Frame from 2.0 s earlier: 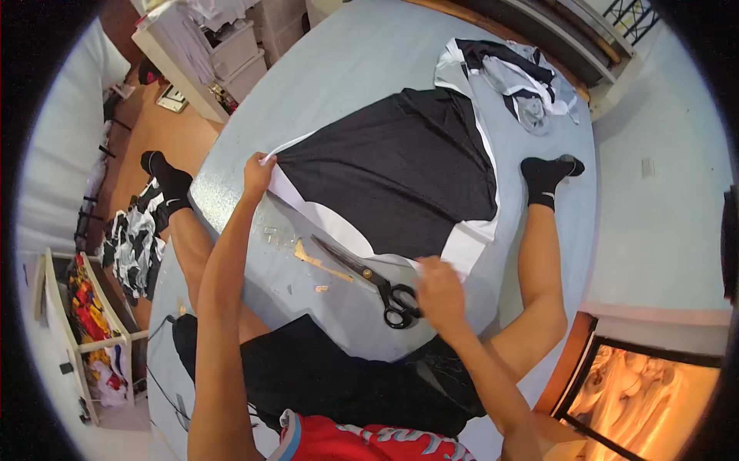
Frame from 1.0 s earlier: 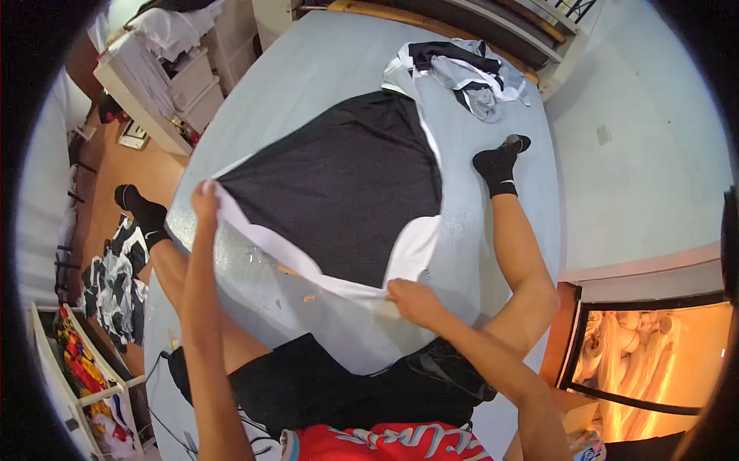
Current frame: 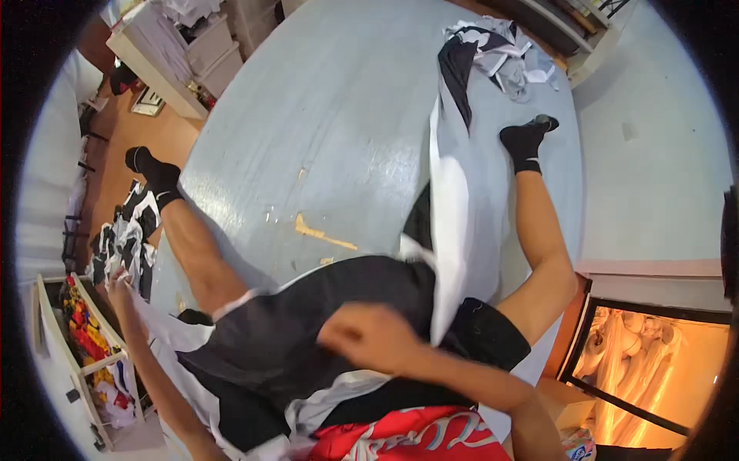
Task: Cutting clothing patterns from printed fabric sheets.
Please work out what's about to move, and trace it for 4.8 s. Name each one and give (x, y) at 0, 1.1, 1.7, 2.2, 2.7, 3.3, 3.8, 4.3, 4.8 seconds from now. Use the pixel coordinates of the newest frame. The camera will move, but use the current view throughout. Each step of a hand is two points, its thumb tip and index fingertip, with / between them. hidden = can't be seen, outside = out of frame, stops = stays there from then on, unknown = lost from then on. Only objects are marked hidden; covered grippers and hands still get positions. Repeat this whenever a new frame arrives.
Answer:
black and white printed fabric sheet: (335, 305) (413, 232) (359, 181) (354, 211) (337, 206) (336, 195) (356, 177) (347, 171) (330, 193)
left hand: (122, 278)/(121, 268) (288, 173)/(306, 169) (307, 79)/(292, 56) (277, 151)/(263, 151) (229, 280)/(220, 269) (300, 146)/(296, 127) (314, 79)/(312, 81) (292, 151)/(281, 122) (256, 162)/(239, 142)
right hand: (331, 341)/(329, 335) (544, 205)/(528, 189) (471, 121)/(491, 105) (451, 250)/(454, 195) (432, 182)/(440, 150) (452, 145)/(475, 125) (453, 97)/(460, 91) (412, 237)/(411, 197) (427, 341)/(417, 329)

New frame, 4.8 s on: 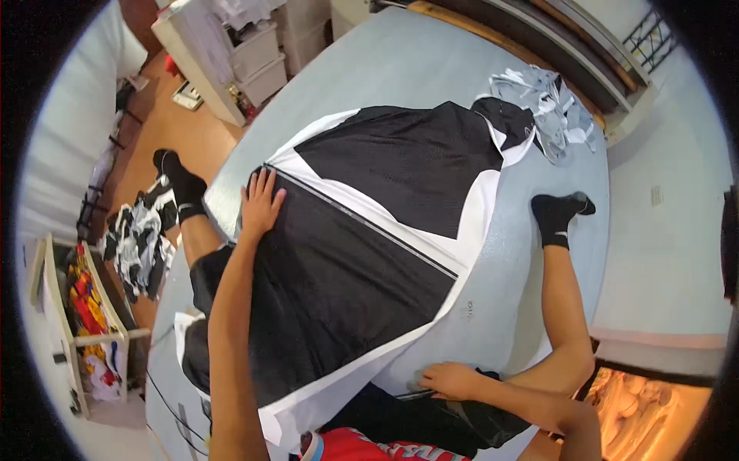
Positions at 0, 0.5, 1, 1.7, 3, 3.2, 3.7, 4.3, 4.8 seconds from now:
black and white printed fabric sheet: (358, 236) (346, 241) (348, 233) (364, 240) (363, 249) (363, 246) (363, 250) (361, 262) (350, 258)
large black tailor's scissors: (418, 394) (441, 370) (474, 357) (516, 337) (510, 292) (506, 323) (488, 315) (488, 306) (481, 304)
left hand: (287, 192)/(272, 167) (319, 226)/(304, 191) (282, 173)/(268, 170) (291, 208)/(270, 185) (417, 340)/(422, 306) (411, 376)/(405, 355) (447, 332)/(441, 299) stops
right hand: (431, 396)/(423, 384) (447, 379)/(447, 367) (481, 314)/(487, 284) (516, 358)/(523, 342) (507, 334)/(517, 327) (521, 352)/(521, 347) (500, 340)/(510, 339) (501, 330)/(514, 326) (495, 331)/(506, 326)

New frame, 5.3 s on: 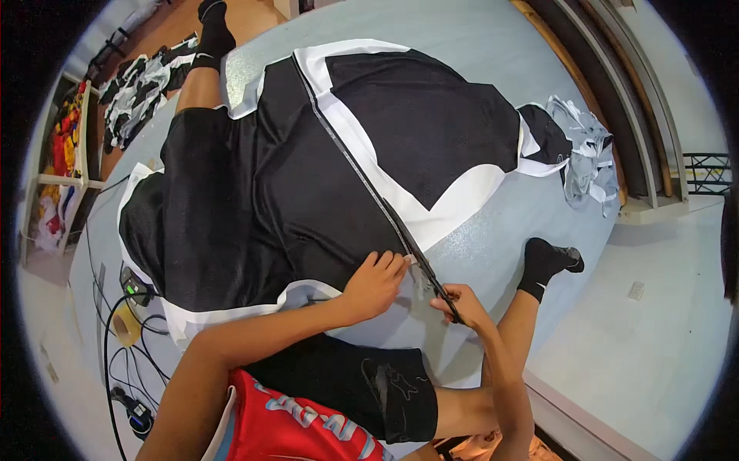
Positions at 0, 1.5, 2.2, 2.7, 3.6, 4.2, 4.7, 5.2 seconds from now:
black and white printed fabric sheet: (329, 179) (323, 173) (314, 178) (295, 175) (300, 173) (297, 173) (295, 173) (302, 172)
large black tailor's scissors: (427, 271) (392, 210) (376, 188) (373, 186) (364, 184) (361, 179) (355, 162) (354, 161)
left hand: (394, 291)/(408, 258) (394, 300)/(402, 280) (393, 307)/(397, 295) (359, 231)/(354, 185) (360, 267)/(355, 212) unknown
right hand: (428, 302)/(443, 308) (395, 237)/(409, 248) (379, 211)/(396, 227) (376, 207)/(393, 226) (365, 205)/(380, 224) (358, 198)/(375, 218) (355, 184)/(370, 202) (354, 178)/(370, 197)

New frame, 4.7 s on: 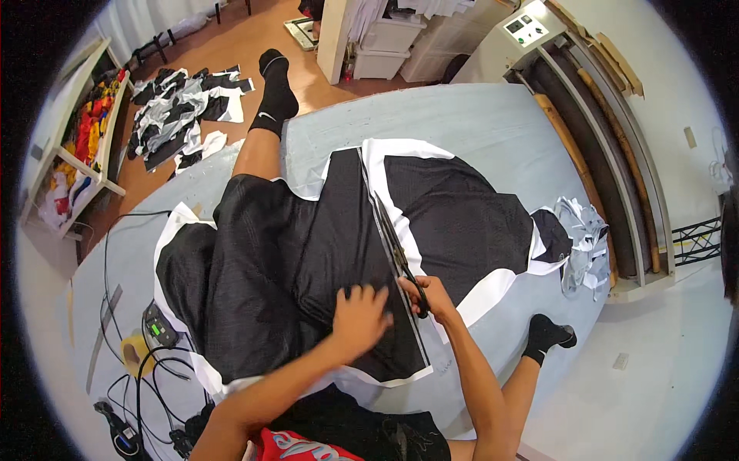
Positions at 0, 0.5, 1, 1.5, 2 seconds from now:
large black tailor's scissors: (401, 259) (401, 259) (395, 249) (387, 229) (377, 217)
left hand: (385, 318)/(383, 284) (362, 227)/(343, 187) (377, 257)/(355, 210) (378, 261)/(355, 211) (376, 263)/(355, 214)
right hand: (399, 279)/(409, 295) (401, 274)/(410, 291) (393, 263)/(404, 283) (383, 239)/(396, 262) (373, 228)/(388, 252)

